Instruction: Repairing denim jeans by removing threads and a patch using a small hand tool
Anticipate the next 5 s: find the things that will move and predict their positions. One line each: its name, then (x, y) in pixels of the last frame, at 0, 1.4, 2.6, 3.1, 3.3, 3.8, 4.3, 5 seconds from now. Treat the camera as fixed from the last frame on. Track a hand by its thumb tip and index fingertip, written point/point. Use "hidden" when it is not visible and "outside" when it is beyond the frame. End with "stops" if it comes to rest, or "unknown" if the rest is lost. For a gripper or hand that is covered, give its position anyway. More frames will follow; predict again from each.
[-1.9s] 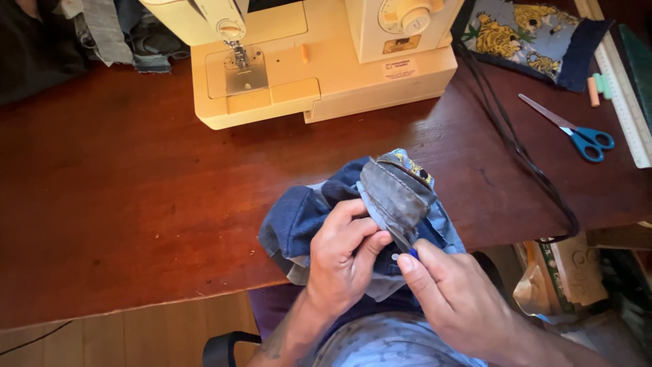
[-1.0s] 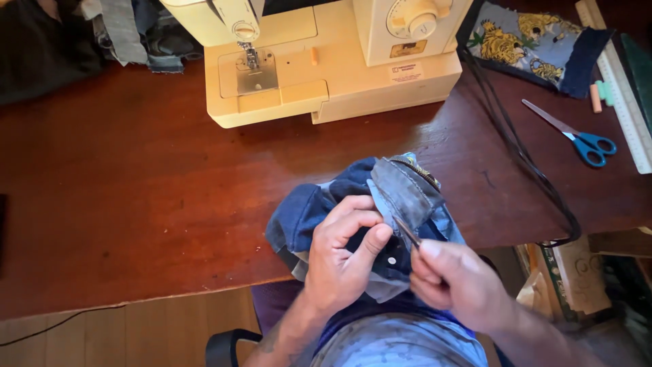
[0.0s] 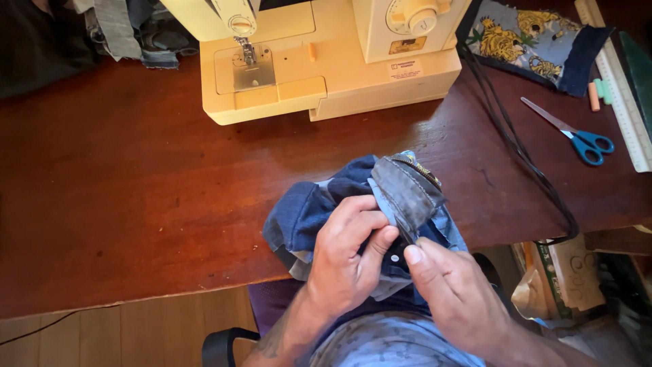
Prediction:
blue thread snips: (411, 242) (454, 195) (435, 236) (430, 236) (430, 235) (462, 202) (466, 212) (439, 236)
left hand: (392, 227)/(391, 224) (391, 225)/(393, 233) (404, 225)/(404, 230) (406, 226)/(405, 232) (406, 226)/(405, 233) (400, 225)/(398, 232) (397, 224)/(397, 238) (405, 232)/(407, 235)
right hand: (412, 253)/(428, 287) (427, 199)/(432, 198) (431, 251)/(441, 214) (428, 256)/(436, 218) (430, 256)/(436, 220) (426, 222)/(441, 200) (435, 214)/(460, 231) (442, 253)/(449, 219)

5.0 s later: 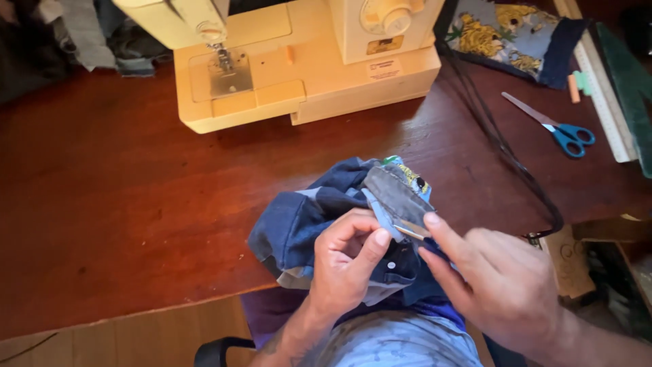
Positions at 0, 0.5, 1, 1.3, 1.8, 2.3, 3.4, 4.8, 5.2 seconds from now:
blue thread snips: (421, 236) (411, 235) (407, 234) (404, 230) (407, 232) (478, 208) (461, 197) (425, 233) (428, 201)
right hand: (425, 252)/(430, 218) (416, 253)/(420, 224) (409, 250)/(417, 222) (412, 248)/(413, 224) (412, 252)/(416, 224) (423, 214)/(466, 220) (430, 211)/(462, 215) (425, 241)/(432, 209) (404, 212)/(413, 204)

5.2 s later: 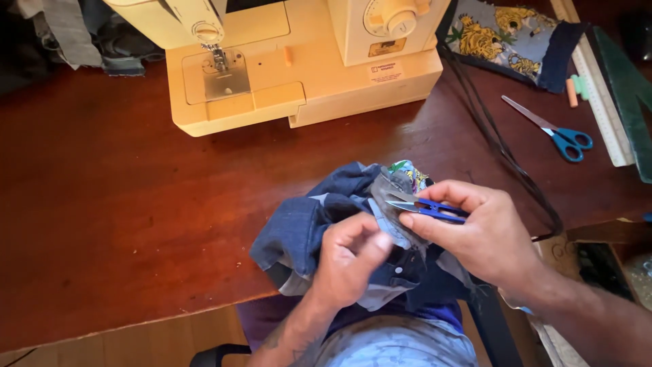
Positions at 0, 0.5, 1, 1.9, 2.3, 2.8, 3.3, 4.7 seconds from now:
blue thread snips: (430, 208) (451, 207) (436, 244) (423, 240) (422, 239) (422, 235) (436, 185) (438, 231)
left hand: (386, 232)/(389, 241) (388, 227)/(392, 234) (396, 234)/(394, 240) (395, 236)/(394, 242) (397, 236)/(395, 242) (394, 235)/(395, 242) (393, 232)/(402, 235) (390, 235)/(383, 243)
right hand: (405, 220)/(414, 211) (425, 212)/(430, 211) (443, 261)/(450, 233) (431, 256)/(434, 237) (442, 260)/(431, 237) (431, 255)/(433, 223) (426, 199)/(431, 196) (444, 243)/(438, 213)

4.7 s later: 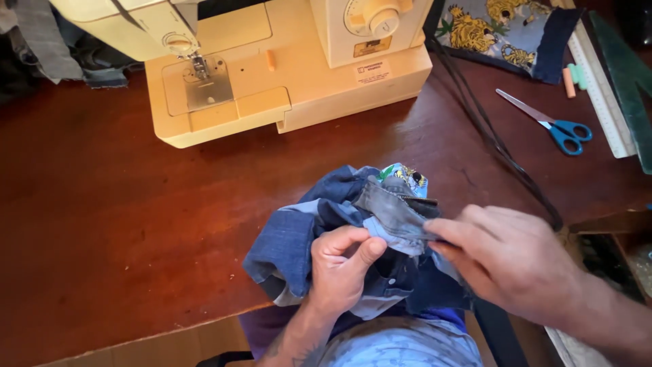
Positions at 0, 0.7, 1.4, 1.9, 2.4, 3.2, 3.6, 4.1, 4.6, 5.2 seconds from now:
blue thread snips: (430, 236) (420, 244) (411, 243) (409, 247) (431, 235) (431, 203) (434, 243) (415, 247) (415, 247) (420, 249)
left hand: (383, 240)/(376, 248) (379, 241)/(379, 249) (390, 245)/(388, 242) (390, 244)/(390, 243) (386, 242)/(388, 239) (382, 241)/(382, 235) (387, 242)/(388, 239) (394, 244)/(393, 240) (397, 242)/(393, 247) (398, 243)/(396, 247)
right hand: (436, 249)/(428, 219) (452, 261)/(425, 228) (440, 257)/(419, 229) (435, 261)/(413, 233) (433, 242)/(432, 214) (402, 213)/(407, 219) (440, 250)/(441, 291) (424, 249)/(447, 297) (421, 254)/(449, 295) (429, 253)/(460, 295)

